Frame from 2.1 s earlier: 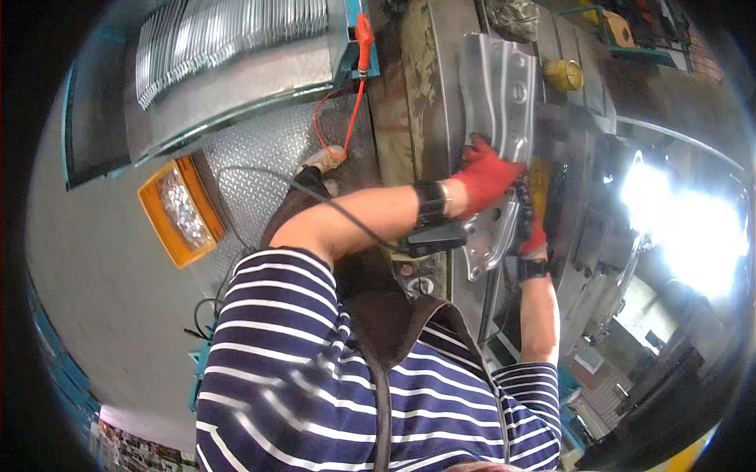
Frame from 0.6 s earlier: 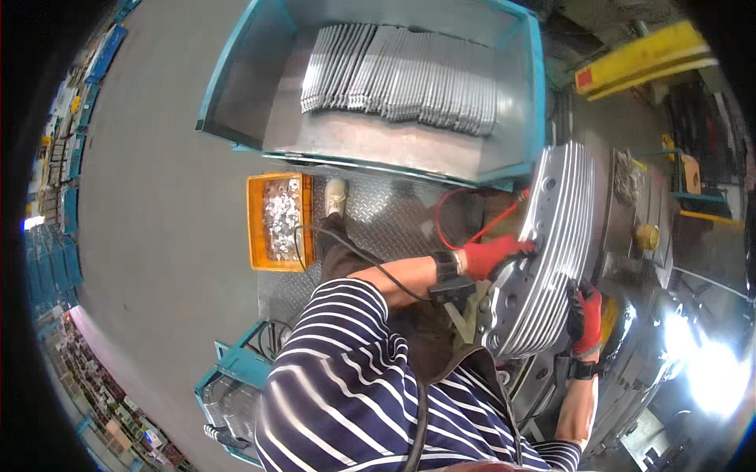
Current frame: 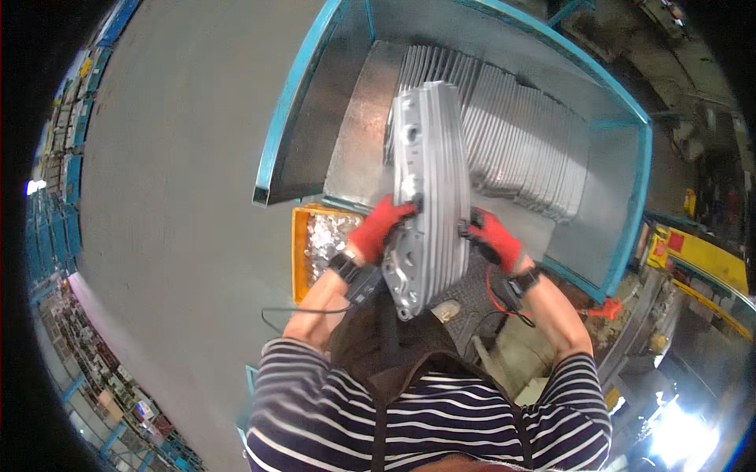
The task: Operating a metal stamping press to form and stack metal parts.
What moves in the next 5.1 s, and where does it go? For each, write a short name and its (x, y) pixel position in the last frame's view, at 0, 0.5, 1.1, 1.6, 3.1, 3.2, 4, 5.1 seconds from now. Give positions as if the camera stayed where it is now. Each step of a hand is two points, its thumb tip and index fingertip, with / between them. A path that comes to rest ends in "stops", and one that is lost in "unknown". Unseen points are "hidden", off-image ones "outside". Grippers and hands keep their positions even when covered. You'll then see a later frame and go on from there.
stack of stamped metal parts: (429, 197) (362, 179) (364, 150) (363, 139) (462, 114) stops
left hand: (415, 208)/(419, 203) (343, 192)/(346, 191) (332, 196)/(325, 190) (340, 197)/(343, 196) (479, 156)/(479, 149) (485, 158)/(484, 151) (560, 243)/(552, 227) (590, 240)/(586, 228)
right hand: (464, 229)/(461, 212) (386, 203)/(388, 192) (371, 202)/(388, 188) (363, 202)/(368, 198) (639, 310)/(637, 307) (646, 318)/(643, 315) (656, 341)/(654, 342) (659, 352)/(657, 352)

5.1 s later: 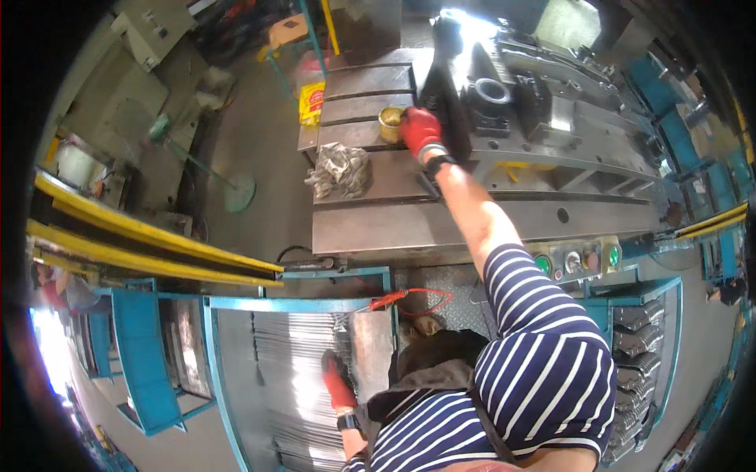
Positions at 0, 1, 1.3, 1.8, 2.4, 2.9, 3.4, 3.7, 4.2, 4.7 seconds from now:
small oil brush: hidden (552, 52) (596, 67) (587, 62) (578, 63) (576, 61) (572, 62) (573, 63) (543, 50) (539, 48)
left hand: (336, 364)/(330, 353) (365, 339)/(359, 329) (400, 356)/(388, 344) (423, 354)/(414, 348) (412, 334)/(405, 331) (413, 338)/(409, 336) (415, 337)/(410, 334) (411, 337)/(406, 334) (413, 338)/(408, 335) (417, 337)/(413, 333)
right hand: (405, 117)/(408, 116) (562, 61)/(563, 60) (602, 68)/(600, 64) (592, 58)/(590, 55) (586, 62)/(586, 61) (582, 61)/(580, 60) (579, 56)/(576, 57) (585, 54)/(582, 52) (547, 49)/(547, 43) (547, 50)/(541, 42)

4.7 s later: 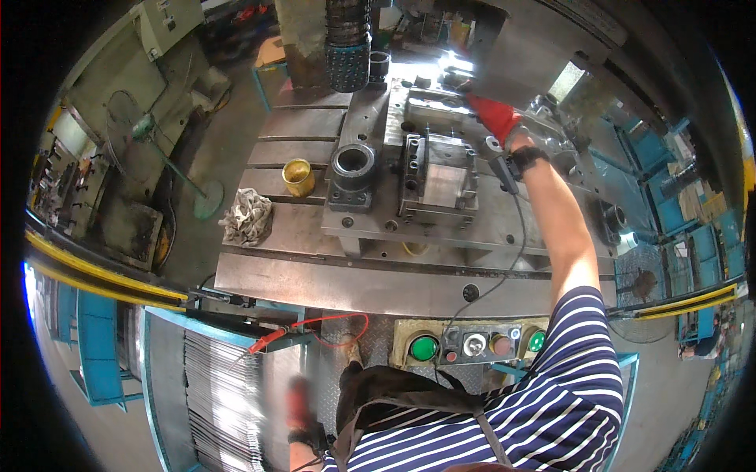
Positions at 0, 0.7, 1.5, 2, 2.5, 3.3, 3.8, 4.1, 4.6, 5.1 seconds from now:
small oil brush: (461, 97) (467, 104) (472, 101) (456, 95) (459, 92) (328, 201) hidden hidden hidden hidden
left hand: (303, 382)/(303, 377) (305, 382)/(303, 377) (308, 376)/(308, 372) (307, 377)/(308, 374) (309, 382)/(309, 378) (305, 350)/(303, 341) (288, 370)/(289, 363) (280, 371)/(283, 368) (333, 365)/(335, 359) (430, 398)/(430, 388)
right hand: (470, 98)/(464, 89) (471, 100)/(470, 93) (480, 98)/(481, 90) (466, 100)/(466, 94) (468, 100)/(467, 91) (378, 220)/(369, 197) (292, 175)/(297, 175) (270, 194)/(277, 176) (409, 339)/(412, 322) (531, 450)/(526, 447)

